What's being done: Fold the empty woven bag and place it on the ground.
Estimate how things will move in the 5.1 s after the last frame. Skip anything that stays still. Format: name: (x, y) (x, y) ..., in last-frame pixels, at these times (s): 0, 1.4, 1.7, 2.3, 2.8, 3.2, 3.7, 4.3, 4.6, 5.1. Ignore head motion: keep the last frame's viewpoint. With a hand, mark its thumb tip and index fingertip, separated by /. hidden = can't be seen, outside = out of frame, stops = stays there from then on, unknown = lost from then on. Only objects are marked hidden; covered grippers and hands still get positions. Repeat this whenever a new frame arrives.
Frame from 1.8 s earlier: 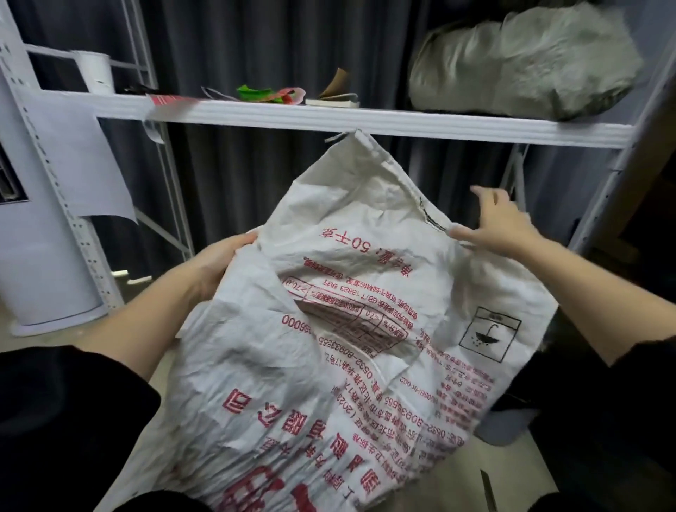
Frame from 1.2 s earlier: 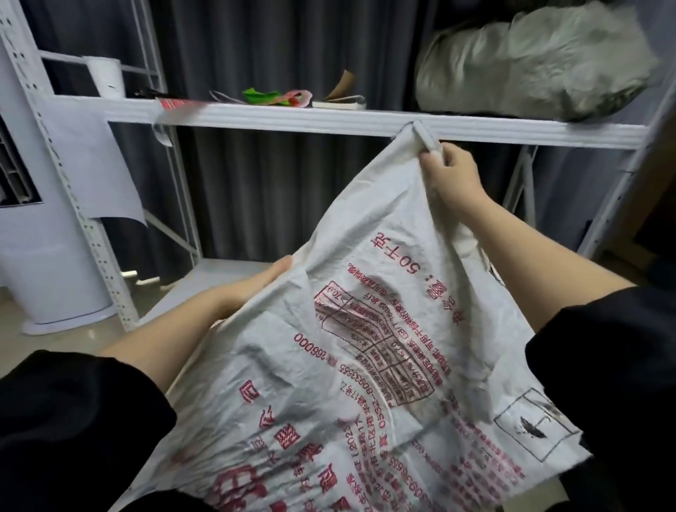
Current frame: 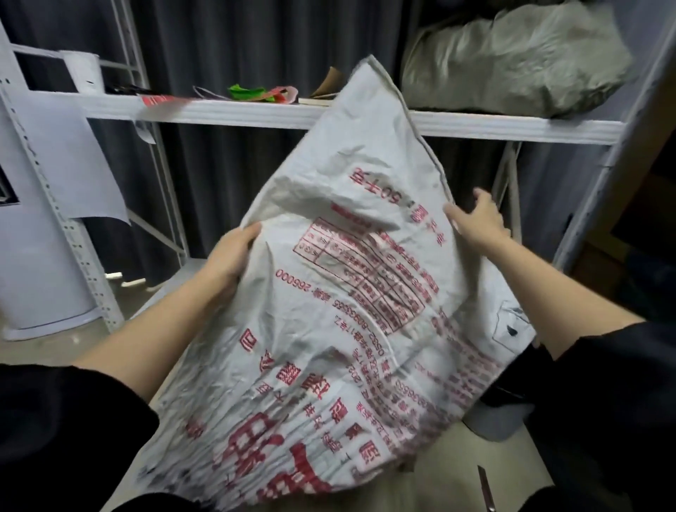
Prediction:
white printed woven bag: (338, 317) (286, 329) (283, 337) (294, 342) (319, 340) (336, 349) (343, 342) (348, 328) (354, 324) (352, 300)
left hand: (265, 222)/(277, 230) (129, 206)/(148, 200) (104, 230)/(116, 226) (105, 227)/(105, 246) (168, 255)/(165, 253) (167, 232)/(162, 243) (206, 247)/(210, 228) (231, 208)/(234, 196) (205, 189)/(203, 188) (107, 107)/(126, 139)
right hand: (443, 203)/(474, 191) (401, 285)/(404, 291) (454, 252)/(455, 260) (469, 252)/(465, 249) (466, 245)/(462, 253) (494, 240)/(495, 248) (488, 258)/(473, 259) (505, 227)/(492, 221) (527, 216)/(533, 226) (619, 163)/(616, 184)

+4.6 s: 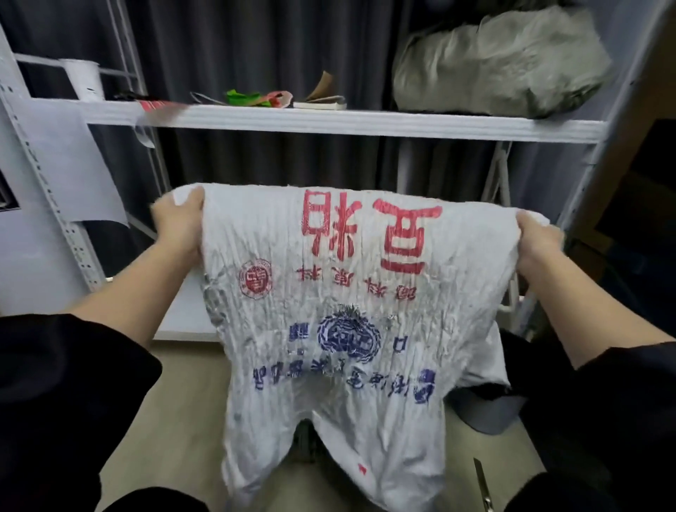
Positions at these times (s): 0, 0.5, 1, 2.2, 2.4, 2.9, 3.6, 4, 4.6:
white printed woven bag: (349, 317) (344, 292) (346, 320) (342, 297) (334, 315) (324, 340) (358, 351) (357, 348) (346, 340)
left hand: (204, 190)/(202, 189) (112, 114)/(131, 143) (243, 210)/(213, 157) (195, 153)/(198, 161) (190, 175)/(196, 188) (240, 223)/(233, 227) (229, 232)/(231, 239) (265, 215)/(270, 227) (356, 193)/(350, 205)
right hand: (511, 212)/(518, 221) (593, 160)/(589, 179) (488, 205)/(508, 192) (508, 191)/(508, 208) (506, 203)/(509, 220) (442, 244)/(446, 233) (514, 228)/(505, 245) (440, 234)/(455, 210) (343, 232)/(339, 199)

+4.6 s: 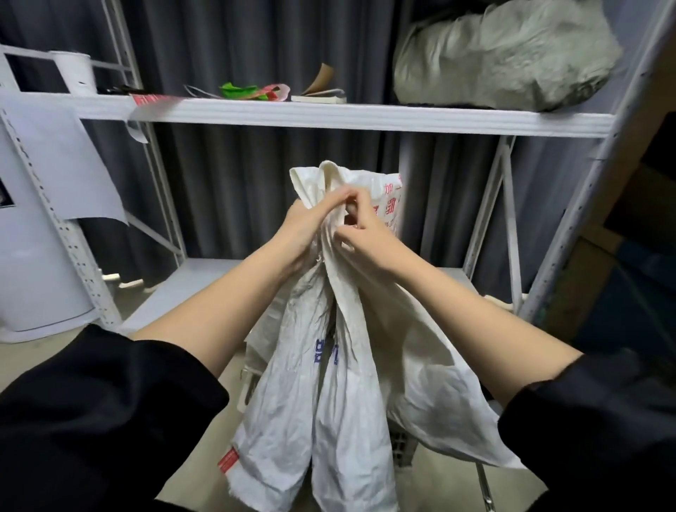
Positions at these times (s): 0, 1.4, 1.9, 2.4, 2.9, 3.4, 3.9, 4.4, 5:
white printed woven bag: (343, 343) (301, 258) (298, 271) (320, 297) (325, 299) (367, 249) (397, 224) (394, 251) (377, 260)
left hand: (354, 189)/(348, 202) (158, 153)/(166, 152) (172, 160)/(180, 160) (233, 155)/(242, 158) (261, 137)/(273, 145) (329, 275)/(305, 219) (313, 276)/(306, 271) (294, 297)/(290, 295) (288, 241)/(266, 261)
right hand: (341, 230)/(336, 196) (409, 317)/(397, 330) (410, 366)/(403, 365) (393, 244)/(413, 226) (375, 190)/(374, 185) (440, 137)/(439, 134) (476, 146)/(469, 149) (481, 158)/(480, 155) (475, 162)/(475, 160)

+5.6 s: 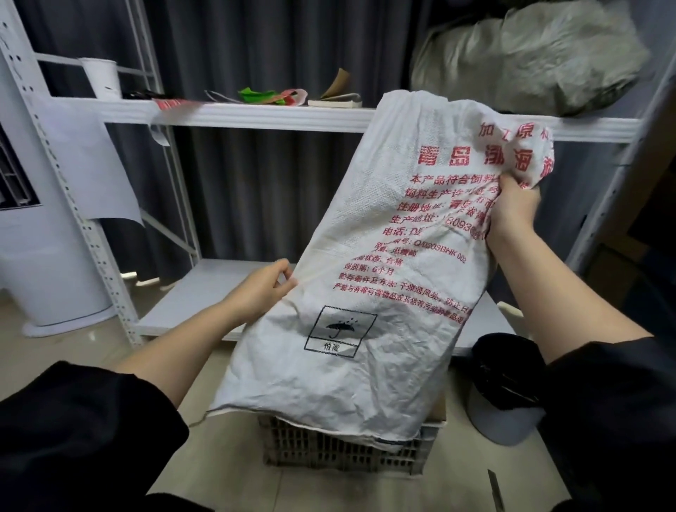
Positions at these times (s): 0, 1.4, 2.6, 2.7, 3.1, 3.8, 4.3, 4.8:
white printed woven bag: (391, 269) (398, 295) (359, 347) (358, 353) (355, 371) (326, 320) (219, 324) (180, 342)
left hand: (297, 276)/(286, 282) (343, 252)/(349, 264) (286, 257)/(285, 250) (284, 264)/(286, 234) (313, 302)/(304, 262) (249, 249)/(244, 247) (129, 252)/(127, 254) (118, 296)/(96, 299)
right hand: (503, 175)/(508, 169) (462, 167)/(459, 163) (453, 253)/(466, 233) (452, 263)/(446, 237) (429, 303)/(429, 269) (404, 233)/(423, 246) (277, 299)/(278, 288) (246, 312)/(248, 308)

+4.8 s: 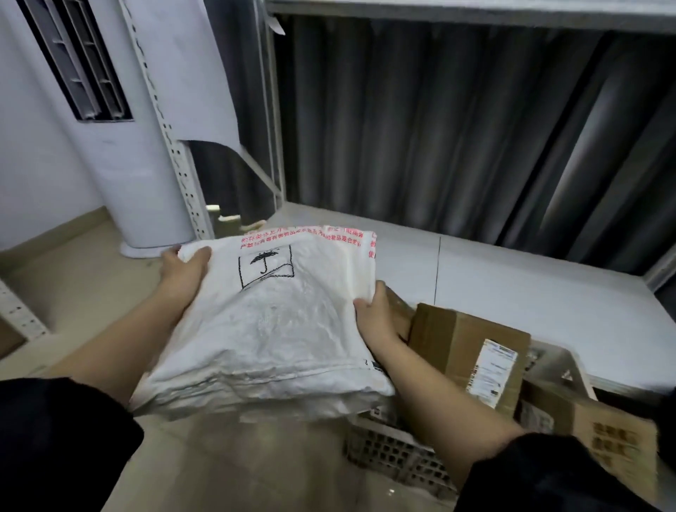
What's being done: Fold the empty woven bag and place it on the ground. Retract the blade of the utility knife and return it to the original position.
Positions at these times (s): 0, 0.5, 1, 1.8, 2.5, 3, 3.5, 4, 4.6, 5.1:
white printed woven bag: (275, 322) (257, 358) (269, 380) (274, 409) (278, 419) (267, 398) (264, 391) (254, 390) (253, 382) (253, 382)
left hand: (206, 248)/(180, 246) (243, 299)/(220, 284) (246, 343)/(233, 343) (273, 400)/(257, 385) (270, 443)/(250, 405) (255, 441)/(244, 416) (255, 436)/(243, 412) (241, 448)/(231, 424) (243, 380)/(241, 382) (315, 326)/(314, 335)
right hand: (361, 298)/(363, 291) (313, 342)/(319, 333) (302, 352)/(290, 358) (311, 365)/(324, 351) (292, 435)/(305, 409) (283, 479)/(292, 446) (284, 460)/(298, 433) (281, 455)/(287, 412) (287, 400)/(290, 395) (349, 348)/(356, 346)

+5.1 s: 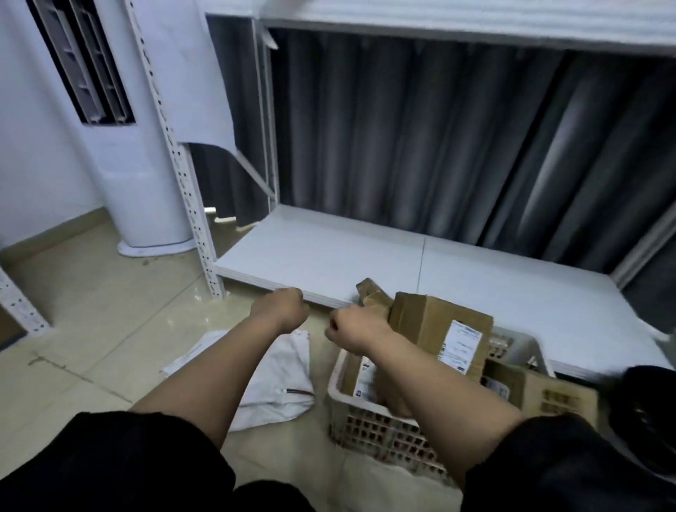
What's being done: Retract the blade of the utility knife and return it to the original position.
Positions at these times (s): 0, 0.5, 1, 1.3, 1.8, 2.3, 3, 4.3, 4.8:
metal utility knife: hidden hidden outside outside outside outside outside outside (643, 322)
left hand: (300, 305)/(299, 313) (478, 301)/(462, 295) (625, 377)/(598, 365) (653, 419)/(632, 412) outside/(630, 507) outside outside (624, 377)/(636, 401) (593, 340)/(611, 360)
right hand: (329, 323)/(336, 323) (552, 335)/(549, 335) outside outside outside outside outside (650, 341)/(640, 358) (610, 310)/(594, 330)

